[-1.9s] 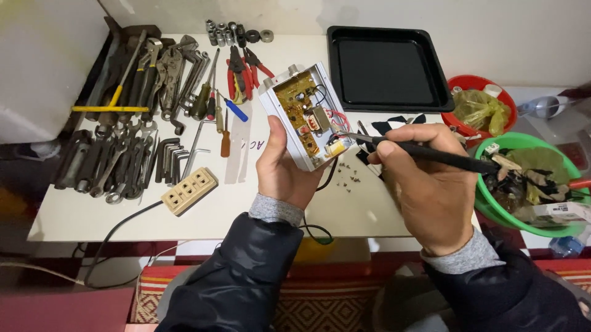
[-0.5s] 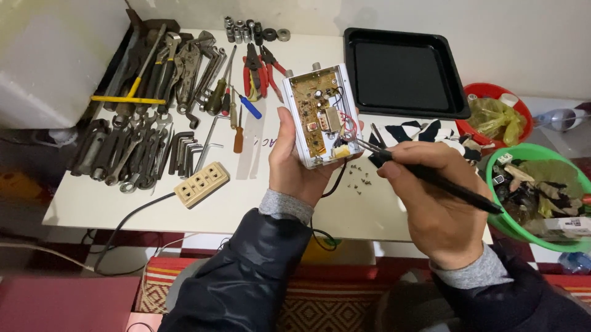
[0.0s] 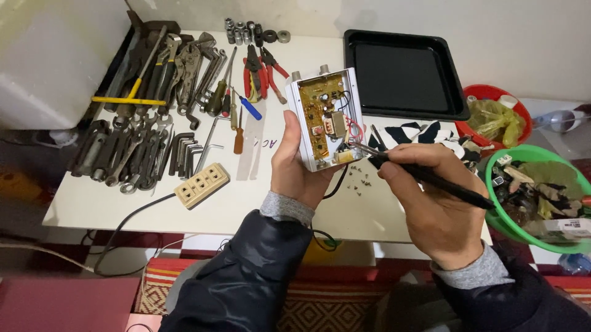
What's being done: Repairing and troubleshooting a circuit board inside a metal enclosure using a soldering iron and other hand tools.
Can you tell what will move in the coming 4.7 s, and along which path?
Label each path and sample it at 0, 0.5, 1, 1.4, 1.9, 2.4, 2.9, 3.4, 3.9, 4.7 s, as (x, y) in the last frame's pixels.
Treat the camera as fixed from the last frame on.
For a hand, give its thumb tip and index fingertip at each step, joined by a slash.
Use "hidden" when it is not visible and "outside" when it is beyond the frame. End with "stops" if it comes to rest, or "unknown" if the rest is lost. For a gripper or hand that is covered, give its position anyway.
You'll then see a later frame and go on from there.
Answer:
open metal enclosure with circuit board: (326, 118) (326, 117) (325, 119) (325, 119) (326, 121) (323, 121) (328, 122) (322, 121) (296, 118) (279, 134)
black-handled tweezers: (423, 175) (423, 180) (421, 184) (416, 183) (414, 185) (389, 197) (384, 192) (375, 200) (352, 209) (394, 176)
left hand: (284, 115)/(324, 98) (283, 114)/(324, 97) (280, 114)/(329, 94) (279, 113)/(331, 95) (284, 116)/(321, 96) (280, 116)/(316, 98) (285, 116)/(323, 99) (273, 113)/(332, 94) (246, 115)/(287, 83) (244, 126)/(284, 118)
right hand: (388, 174)/(395, 158) (384, 180)/(391, 166) (382, 185)/(391, 169) (380, 184)/(383, 168) (377, 186)/(382, 170) (355, 200)/(356, 179) (354, 194)/(354, 176) (342, 203)/(343, 182) (321, 212)/(320, 193) (377, 195)/(370, 168)

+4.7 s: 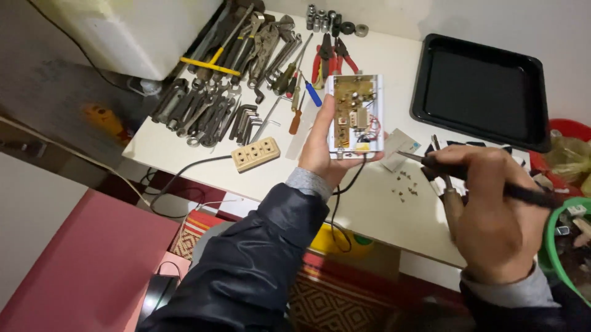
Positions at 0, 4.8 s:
left hand: (325, 99)/(362, 100) (177, 315)/(170, 315)

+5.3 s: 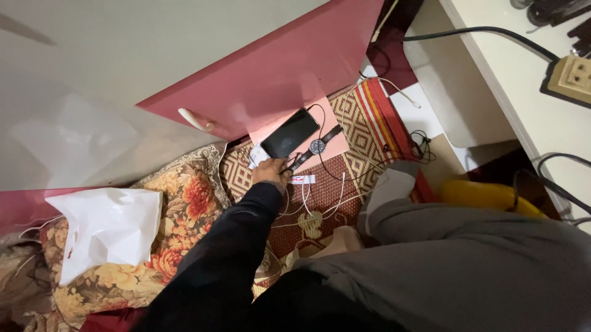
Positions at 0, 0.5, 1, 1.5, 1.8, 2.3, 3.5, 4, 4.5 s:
black-handled tweezers: hidden hidden (295, 199) (300, 165) (330, 159) outside hidden hidden hidden
thin-framed eyeglasses: (290, 164) (284, 166) (280, 171) (279, 153) (285, 151) (556, 207) hidden hidden hidden
left hand: (290, 173)/(285, 162) (265, 162)/(257, 169) (262, 167)/(258, 171) (290, 166)/(286, 165) (287, 157)/(290, 157) (448, 175)/(467, 167) unknown

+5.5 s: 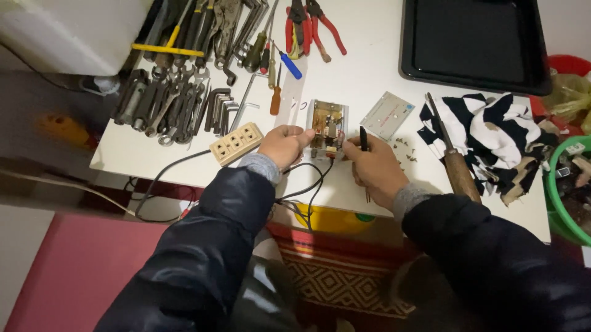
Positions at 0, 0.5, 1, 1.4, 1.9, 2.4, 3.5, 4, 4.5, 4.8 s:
open metal enclosure with circuit board: (327, 129) (328, 60) (351, 56) (353, 57) (353, 61) (348, 64) (349, 64) (342, 63) (354, 66) (355, 65)
black-handled tweezers: (365, 157) (395, 110) (435, 113) (439, 112) (433, 121) (442, 123) (475, 138) (486, 125) (486, 119) (480, 122)
left hand: (311, 133)/(299, 137) (296, 79)/(312, 63) (298, 68)/(355, 57) (305, 67)/(358, 52) (319, 73)/(362, 60) (327, 86)/(347, 52) (341, 105)/(352, 56) (318, 86)/(348, 59) (329, 92)/(356, 63) (338, 105)/(355, 60)
right hand: (345, 143)/(345, 145) (363, 105)/(361, 95) (395, 110)/(390, 91) (406, 102)/(392, 84) (409, 102)/(390, 85) (463, 72)/(413, 90) (434, 141)/(439, 119) (450, 123)/(458, 108) (457, 114)/(460, 103) (455, 114)/(455, 103)

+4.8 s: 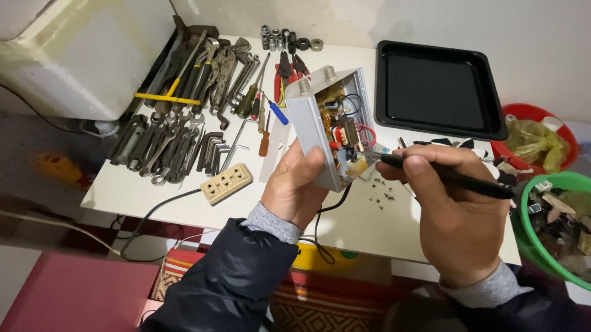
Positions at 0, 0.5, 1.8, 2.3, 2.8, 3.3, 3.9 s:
open metal enclosure with circuit board: (331, 126) (329, 127) (329, 127) (327, 123) (319, 122) (329, 127) (337, 128)
black-handled tweezers: (437, 172) (440, 173) (435, 189) (431, 191) (429, 205) (441, 202) (439, 211)
left hand: (318, 157)/(334, 118) (317, 158)/(332, 119) (306, 151)/(328, 116) (288, 133)/(332, 113) (279, 131)/(333, 104) (290, 133)/(338, 111) (301, 139)/(337, 115)
right hand: (416, 166)/(416, 157) (424, 165)/(419, 154) (401, 183)/(407, 162) (395, 187)/(402, 163) (392, 199)/(396, 176) (401, 199)/(411, 176) (395, 199)/(400, 176)

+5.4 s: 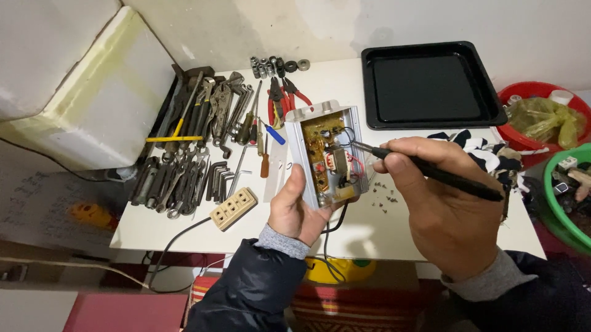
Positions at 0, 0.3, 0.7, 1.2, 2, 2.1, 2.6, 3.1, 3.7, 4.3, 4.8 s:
open metal enclosure with circuit board: (326, 155) (317, 152) (317, 150) (318, 149) (320, 149) (320, 149) (321, 151) (321, 152) (317, 150) stops
black-handled tweezers: (427, 170) (424, 172) (422, 174) (415, 179) (419, 171) (427, 166) (419, 157) (407, 158) stops
left hand: (295, 167)/(325, 142) (279, 156)/(324, 139) (276, 155)/(325, 140) (280, 155)/(323, 142) (291, 160)/(320, 143) (292, 160)/(321, 143) (284, 153)/(327, 143) (280, 153)/(333, 145) (273, 153)/(328, 143) stops
right hand: (392, 167)/(396, 149) (391, 169)/(395, 150) (389, 176)/(395, 154) (383, 180)/(387, 161) (389, 169)/(385, 155) (393, 164)/(387, 152) (404, 149)/(392, 144) (406, 148)/(393, 145) (405, 152)/(392, 147) (405, 152)/(393, 146) (405, 154)/(391, 151)

